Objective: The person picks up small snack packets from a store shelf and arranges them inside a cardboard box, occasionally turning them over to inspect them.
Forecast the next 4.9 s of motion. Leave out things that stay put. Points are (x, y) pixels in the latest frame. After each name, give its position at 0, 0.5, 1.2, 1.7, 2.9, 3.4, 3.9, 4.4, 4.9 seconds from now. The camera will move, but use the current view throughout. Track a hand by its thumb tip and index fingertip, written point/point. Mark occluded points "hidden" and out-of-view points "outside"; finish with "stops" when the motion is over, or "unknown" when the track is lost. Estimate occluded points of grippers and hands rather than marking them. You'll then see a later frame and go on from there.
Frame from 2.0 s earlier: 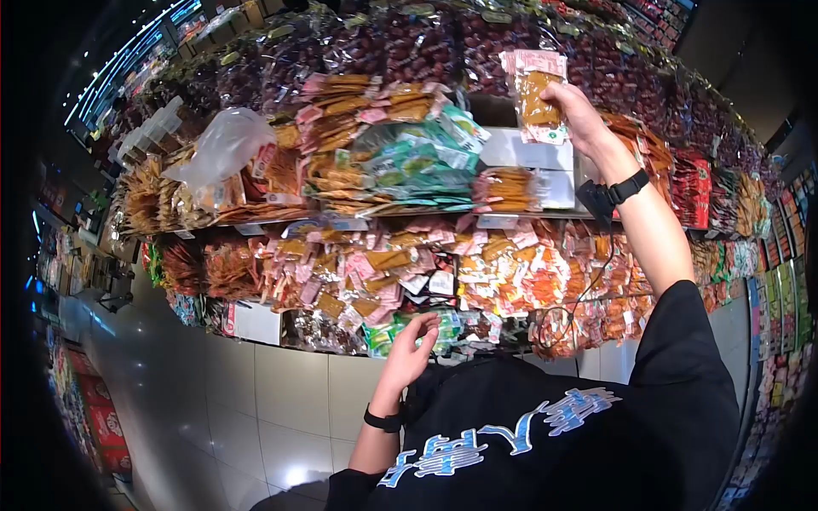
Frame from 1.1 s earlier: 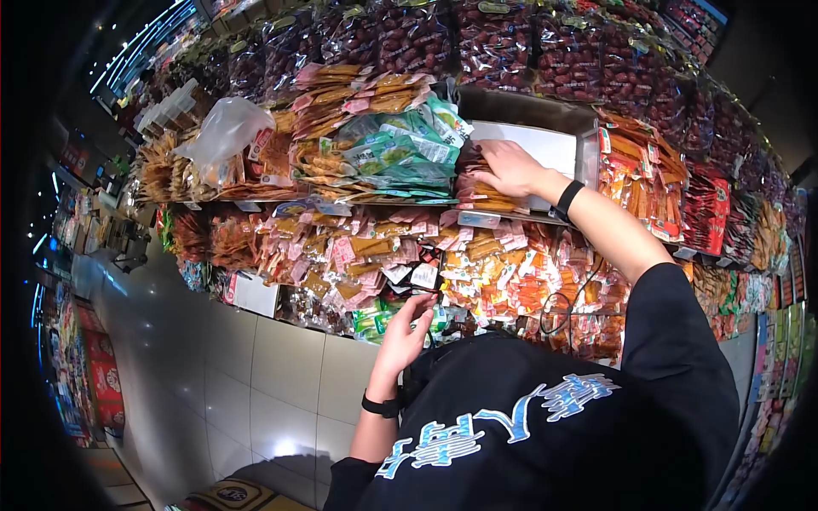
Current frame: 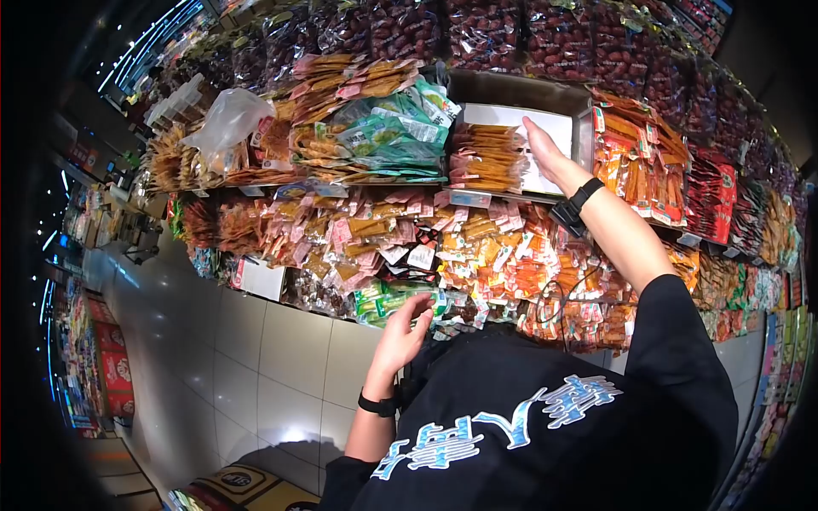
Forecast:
bunch of pink-topped tofu snack packets: (382, 78) (382, 78) (369, 70) (396, 66) (462, 237) (450, 231) (471, 218) (501, 102) (473, 127)
left hand: (429, 312)/(429, 297) (401, 307)/(403, 292) (305, 289)/(312, 276) (324, 281)/(332, 268) (455, 217)/(458, 197) (441, 219)/(430, 197) (463, 211)/(454, 191) (469, 189)/(464, 164) (498, 186)/(489, 154)
right hand: (526, 118)/(521, 127) (446, 81)/(461, 56) (382, 78)/(375, 64) (380, 87)/(400, 71) (501, 241)/(511, 192) (468, 253)/(479, 203) (470, 239)/(476, 201) (516, 111)/(495, 85) (486, 130)/(475, 108)

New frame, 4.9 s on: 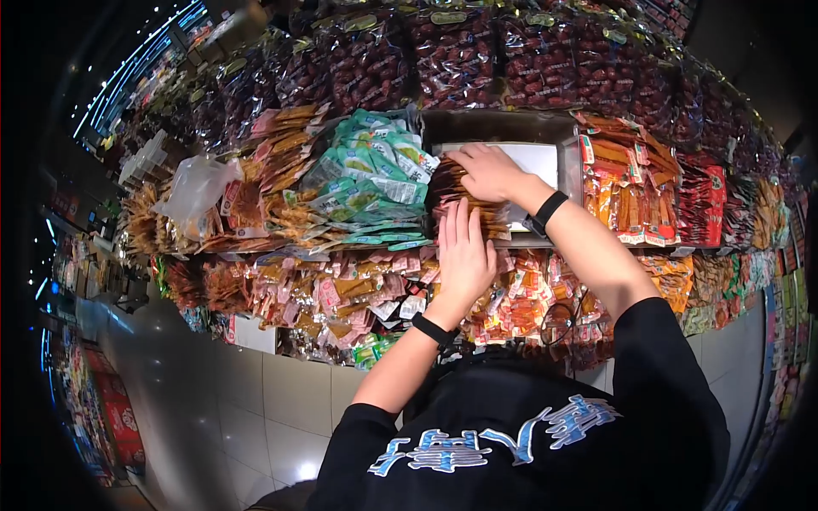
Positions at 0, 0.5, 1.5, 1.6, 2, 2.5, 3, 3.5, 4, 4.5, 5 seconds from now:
single yellow tofu snack packet: hidden hidden hidden hidden hidden (483, 160) (487, 222) (485, 257) (516, 287) (512, 258) (497, 237)
left hand: (487, 242)/(474, 209) (497, 236)/(475, 206) (494, 236)/(474, 205) (495, 237)/(474, 206) (494, 238)/(474, 207) (494, 238)/(476, 206) (471, 240)/(471, 229) (472, 272)/(469, 253) (490, 290)/(507, 258) (493, 285)/(497, 242) (485, 266)/(489, 239)
right hand: (468, 177)/(454, 152) (459, 175)/(442, 159) (480, 143)/(479, 141) (478, 144)/(478, 143) (476, 140)/(481, 139) (523, 168)/(514, 151) (534, 239)/(529, 224) (536, 275)/(532, 252) (552, 267)/(543, 257) (542, 256)/(538, 209) (526, 260)/(504, 254)

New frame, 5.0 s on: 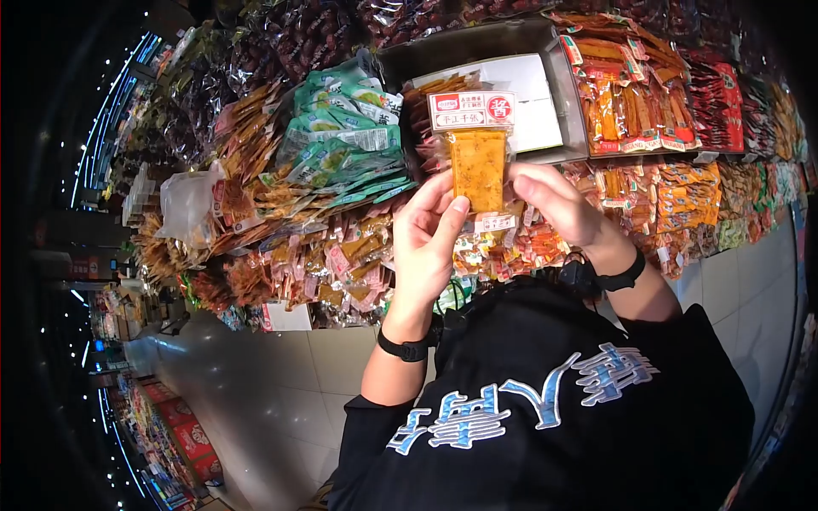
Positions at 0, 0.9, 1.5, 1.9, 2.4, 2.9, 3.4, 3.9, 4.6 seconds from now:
single yellow tofu snack packet: (477, 164) (415, 66) (425, 75) (425, 75) (425, 75) (425, 75) (425, 75) hidden hidden
narrow orange snack packet: hidden hidden hidden hidden hidden (480, 60) (476, 172) (482, 307) (425, 436)
left hand: (464, 201)/(465, 167) (475, 165)/(468, 146) (479, 167)/(471, 147) (477, 166)/(470, 148) (477, 164)/(470, 147) (479, 164)/(470, 146) (483, 214)/(486, 185) (473, 346)/(487, 310) (399, 423)/(410, 428)
right hand: (512, 184)/(489, 181) (422, 59)/(409, 48) (448, 51)/(443, 49) (456, 57)/(473, 65) (457, 54)/(482, 70) (514, 34)/(499, 39) (567, 127)/(517, 136) (505, 277)/(490, 253) (431, 440)/(432, 430)

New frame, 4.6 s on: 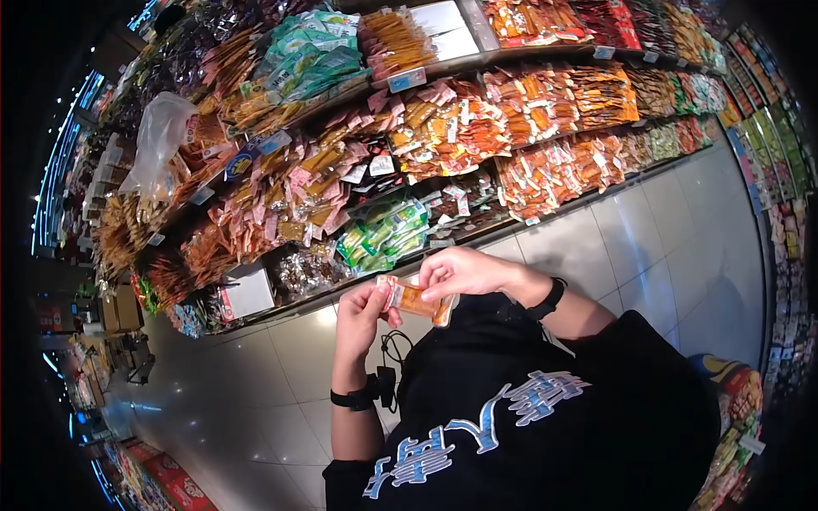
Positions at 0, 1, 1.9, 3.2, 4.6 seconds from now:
narrow orange snack packet: (417, 300) (551, 90) hidden hidden hidden
left hand: (383, 284)/(397, 297) (484, 209)/(487, 209) (483, 178)/(484, 177) (328, 201)/(336, 196) (347, 158)/(353, 154)
right hand: (425, 299)/(422, 293) (557, 90)/(555, 91) (528, 98)/(523, 101) (369, 23)/(375, 17) (372, 8)/(367, 2)

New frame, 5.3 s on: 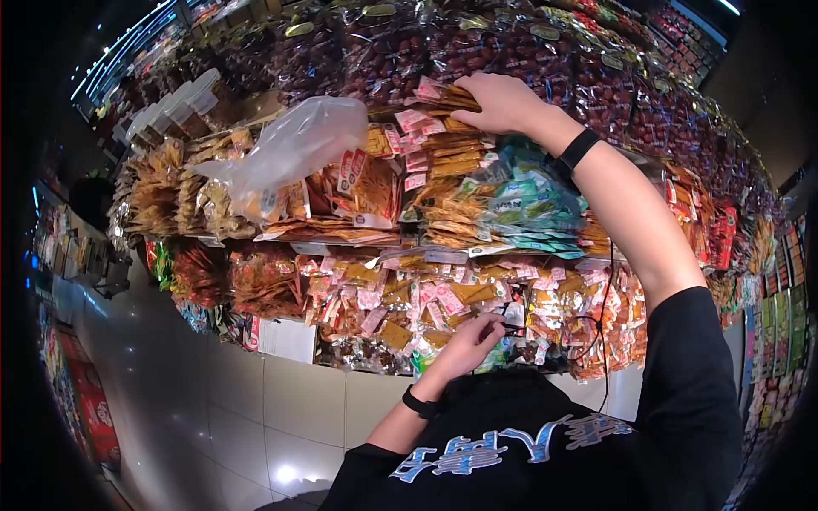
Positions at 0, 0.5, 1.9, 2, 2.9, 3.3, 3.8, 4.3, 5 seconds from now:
stack of pink-topped tofu snack packets: (450, 97) (439, 86) (608, 264) (607, 261) (583, 269) (582, 273) (583, 278) (588, 271) (595, 236)
left hand: (503, 332)/(502, 323) (501, 335)/(499, 325) (593, 281)/(590, 267) (590, 278)/(586, 262) (580, 280)/(578, 267) (580, 285)/(577, 274) (580, 292)/(578, 280) (585, 284)/(581, 273) (594, 258)/(586, 240)
right hand: (457, 115)/(464, 88) (459, 100)/(463, 74) (631, 278)/(621, 259) (633, 268)/(625, 251) (612, 169)/(608, 159) (607, 166)/(601, 160) (595, 182)/(593, 167) (599, 180)/(598, 164) (623, 250)/(619, 239)

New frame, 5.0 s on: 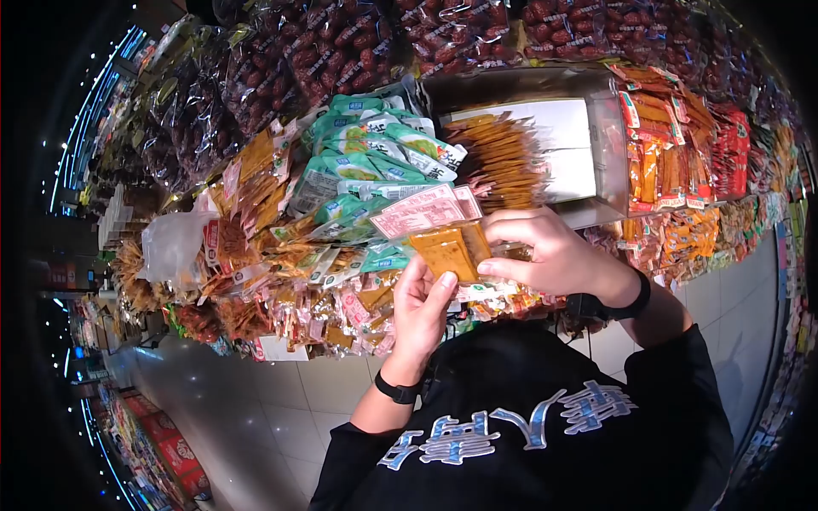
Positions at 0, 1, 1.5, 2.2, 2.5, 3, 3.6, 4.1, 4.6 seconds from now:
stack of pink-topped tofu snack packets: (445, 245) (458, 273) (462, 239) (558, 144) (560, 169) (559, 171) (554, 92) hidden hidden
left hand: (450, 276)/(445, 246) (452, 294)/(449, 282) (477, 288)/(469, 260) (484, 320)/(495, 283) (481, 322)/(492, 285) (484, 327)/(497, 291) (476, 327)/(484, 296) (455, 319)/(465, 290) (453, 328)/(459, 297)
right hand: (486, 266)/(483, 245) (497, 101)/(493, 91) (471, 251)/(471, 220) (562, 107)/(555, 82) (562, 146)/(579, 124) (563, 176)/(581, 141) (580, 97)/(580, 93) (558, 100)/(558, 100) (553, 104)/(558, 99)

